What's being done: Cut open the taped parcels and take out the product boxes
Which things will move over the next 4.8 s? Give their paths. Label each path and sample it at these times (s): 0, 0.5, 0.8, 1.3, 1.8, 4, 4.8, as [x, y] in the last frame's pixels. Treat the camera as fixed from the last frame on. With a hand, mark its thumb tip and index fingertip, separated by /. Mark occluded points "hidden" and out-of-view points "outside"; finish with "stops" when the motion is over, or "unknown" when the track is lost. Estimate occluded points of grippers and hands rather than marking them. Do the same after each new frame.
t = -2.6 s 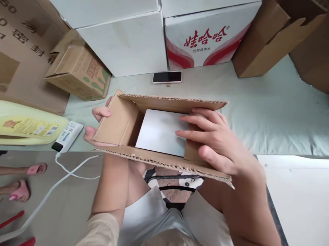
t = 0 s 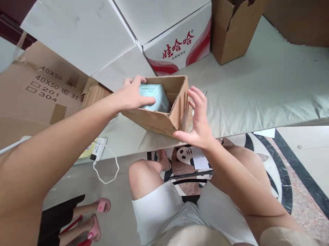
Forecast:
cardboard parcel with green print: [160, 109] [152, 101] [138, 100] [114, 99] stops
light blue and white product box: [153, 98] [158, 113] [162, 125] [171, 150] [165, 26] [220, 50] [222, 31]
right hand: [170, 133]/[184, 92] [163, 116]/[169, 97] [154, 113]/[145, 117] [200, 136]/[180, 139] [176, 43]/[179, 36] [226, 56]/[243, 33] [212, 48]/[218, 26]

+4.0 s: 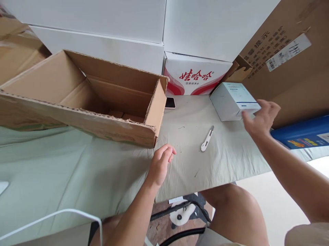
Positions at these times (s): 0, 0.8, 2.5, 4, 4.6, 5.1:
cardboard parcel with green print: [93, 103] [93, 103] [285, 114] [155, 140] stops
cardboard parcel with green print: [21, 51] [21, 51] [21, 51] [21, 51] outside [33, 129]
light blue and white product box: [234, 101] [228, 87] [258, 93] stops
left hand: [171, 147]/[174, 156] [175, 147]/[177, 156] [191, 198]/[185, 195] [158, 177]/[159, 182] [139, 181]/[142, 185] [65, 188]/[75, 198]
right hand: [242, 109]/[254, 100] [218, 94]/[226, 82] outside/[323, 116] [145, 131]/[139, 117] outside [74, 157]/[32, 133]

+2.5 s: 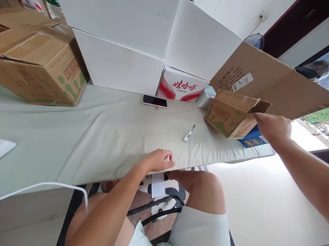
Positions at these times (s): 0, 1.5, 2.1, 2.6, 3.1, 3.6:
cardboard parcel with green print: [234, 115] [217, 106] stops
cardboard parcel with green print: [44, 65] [44, 65] [52, 78] [87, 97] [160, 140] [139, 141]
left hand: [173, 165]/[169, 165] [151, 151]/[150, 155] [137, 150]/[138, 154] [92, 136]/[96, 146] [116, 133]/[120, 114] [115, 121]/[115, 114]
right hand: [256, 115]/[253, 119] [145, 115]/[141, 106] [3, 93]/outside [90, 124]/[63, 101] [183, 161]/[186, 164] [203, 128]/[195, 134]

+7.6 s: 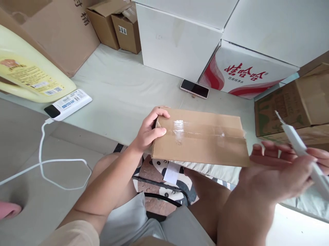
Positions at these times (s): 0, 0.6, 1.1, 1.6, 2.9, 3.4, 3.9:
cardboard parcel with green print: [200, 137] [202, 136] [186, 128] [173, 120] [173, 140] [191, 137] [186, 134]
white utility knife: [306, 157] [273, 150] [253, 143] [216, 134] hidden [214, 131] [214, 131]
white Super Meal chocolate box: hidden hidden hidden hidden [178, 147] [229, 164] [178, 163]
left hand: [167, 132]/[167, 119] [164, 123]/[164, 108] [152, 98]/[155, 104] [149, 97]/[146, 104] [139, 115]/[125, 121] unknown
right hand: [297, 153]/[303, 154] [281, 147]/[277, 145] [259, 143]/[255, 137] [216, 139]/[221, 128] [234, 216]/[196, 177] [287, 245]/[217, 186] [234, 205]/[211, 185]

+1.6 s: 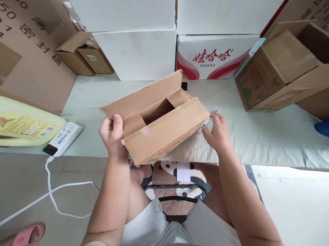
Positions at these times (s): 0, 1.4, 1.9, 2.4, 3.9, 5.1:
cardboard parcel with green print: [159, 123] [157, 142] [160, 133] [160, 131] hidden [113, 100]
white Super Meal chocolate box: hidden [152, 148] [189, 150] [161, 163] [98, 110] [247, 121]
left hand: [117, 112]/[123, 118] [99, 133]/[101, 140] [58, 169]/[84, 159] [184, 156]/[188, 141] unknown
right hand: [204, 127]/[206, 116] [199, 195]/[175, 170] [242, 206]/[197, 172] [209, 185]/[195, 173] [183, 132]/[170, 116] [263, 136]/[256, 124]

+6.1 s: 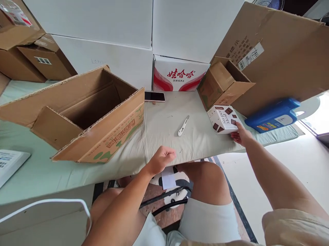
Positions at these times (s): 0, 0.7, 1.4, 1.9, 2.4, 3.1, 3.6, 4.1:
cardboard parcel with green print: [87, 118] [87, 118] [87, 118] [87, 118] [87, 118] [104, 118] [99, 128] [101, 126]
white Super Meal chocolate box: [224, 119] [227, 115] [225, 110] [216, 95] [211, 88] stops
left hand: [176, 155]/[166, 161] [170, 146]/[165, 152] [168, 144]/[163, 153] [173, 143]/[166, 153] [173, 143]/[169, 153] [170, 153]/[169, 158] [170, 155]/[168, 162] [168, 156]/[166, 164]
right hand: [235, 123]/[233, 130] [237, 123]/[234, 127] [225, 123]/[221, 124] [219, 106]/[215, 107] [212, 108]/[207, 105] [126, 82]/[135, 86] [125, 118]/[140, 115] [138, 115]/[143, 119]

